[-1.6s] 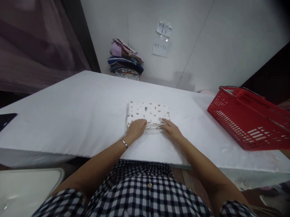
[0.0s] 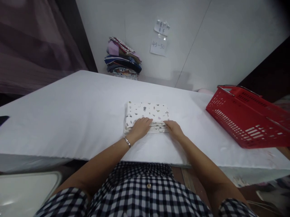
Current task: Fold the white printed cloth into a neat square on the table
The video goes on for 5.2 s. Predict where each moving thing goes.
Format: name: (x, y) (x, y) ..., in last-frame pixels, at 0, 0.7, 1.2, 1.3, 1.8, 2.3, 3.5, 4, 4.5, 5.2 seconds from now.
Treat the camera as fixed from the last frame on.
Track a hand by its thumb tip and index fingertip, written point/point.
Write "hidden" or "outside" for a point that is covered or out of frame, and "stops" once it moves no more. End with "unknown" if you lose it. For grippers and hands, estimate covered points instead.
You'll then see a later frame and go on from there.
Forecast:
left hand: (150, 126)/(152, 123) (151, 125)/(152, 124) (151, 126)/(152, 126) (150, 126)/(152, 125) (146, 124)/(152, 120) (142, 125)/(149, 122) (139, 129)/(139, 132) (139, 130)/(140, 131) (138, 125)/(139, 126) (137, 128)/(140, 130)
right hand: (166, 125)/(161, 123) (162, 127)/(160, 128) (163, 129)/(161, 129) (161, 130)/(159, 129) (152, 128)/(151, 127) (150, 129)/(149, 128) (149, 129)/(147, 130) (150, 130)/(147, 123) (155, 127)/(152, 122) (160, 125)/(157, 121)

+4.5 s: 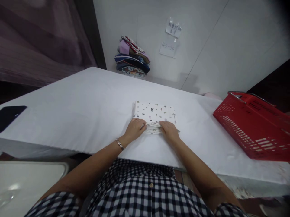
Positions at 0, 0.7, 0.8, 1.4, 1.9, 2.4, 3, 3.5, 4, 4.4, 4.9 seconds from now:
left hand: (145, 125)/(146, 126) (143, 128)/(147, 130) (145, 128)/(147, 129) (148, 128)/(146, 130) (148, 127)/(147, 129) (146, 128)/(145, 130) (156, 129)/(156, 132) (157, 128)/(157, 130) (156, 129)/(156, 131) (161, 131)/(164, 126) (163, 127)/(162, 126)
right hand: (161, 128)/(159, 123) (167, 127)/(164, 123) (166, 127)/(163, 123) (165, 130)/(163, 129) (165, 128)/(163, 129) (167, 132)/(165, 132) (168, 131)/(165, 132) (165, 133)/(164, 132) (169, 131)/(167, 131) (169, 130)/(166, 130) (177, 133)/(178, 124)

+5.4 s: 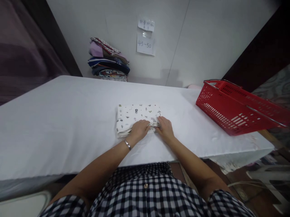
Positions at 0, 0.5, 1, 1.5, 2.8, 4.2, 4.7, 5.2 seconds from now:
white printed cloth: (140, 118) (140, 119) (140, 120) (139, 121) (139, 121) (141, 120) (133, 122) (128, 125)
left hand: (150, 126)/(149, 124) (144, 130)/(147, 127) (122, 133)/(129, 129) (121, 138)/(127, 131) unknown
right hand: (158, 126)/(157, 118) (165, 128)/(161, 123) (165, 128)/(161, 123) (165, 131)/(160, 124) (148, 113)/(149, 107) (159, 117)/(163, 117) (150, 125)/(158, 121) (149, 128)/(149, 120)

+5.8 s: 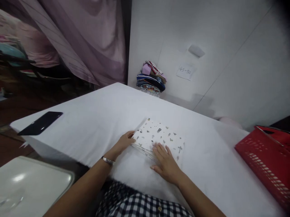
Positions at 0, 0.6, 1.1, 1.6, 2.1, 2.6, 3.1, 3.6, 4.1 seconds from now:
white printed cloth: (159, 141) (158, 140) (158, 145) (155, 129) stops
left hand: (136, 140)/(137, 133) (136, 139)/(137, 132) (140, 133)/(138, 129) (142, 114)/(138, 111) (137, 121)/(136, 118) (149, 143)/(150, 144) (152, 146)/(153, 148) (148, 132)/(149, 134) (137, 122)/(137, 119)
right hand: (152, 167)/(152, 148) (157, 155)/(156, 141) (175, 138)/(176, 135) (172, 127)/(173, 129) (177, 136)/(177, 132) (161, 150)/(157, 142) (160, 147)/(155, 140) (159, 150)/(155, 142) (159, 151)/(154, 144)

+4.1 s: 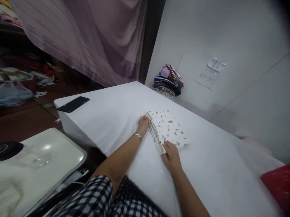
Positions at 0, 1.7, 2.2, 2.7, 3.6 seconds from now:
left hand: (149, 119)/(149, 117) (148, 114)/(147, 115) (149, 121)/(149, 123) (156, 138)/(154, 140) (152, 127)/(152, 129)

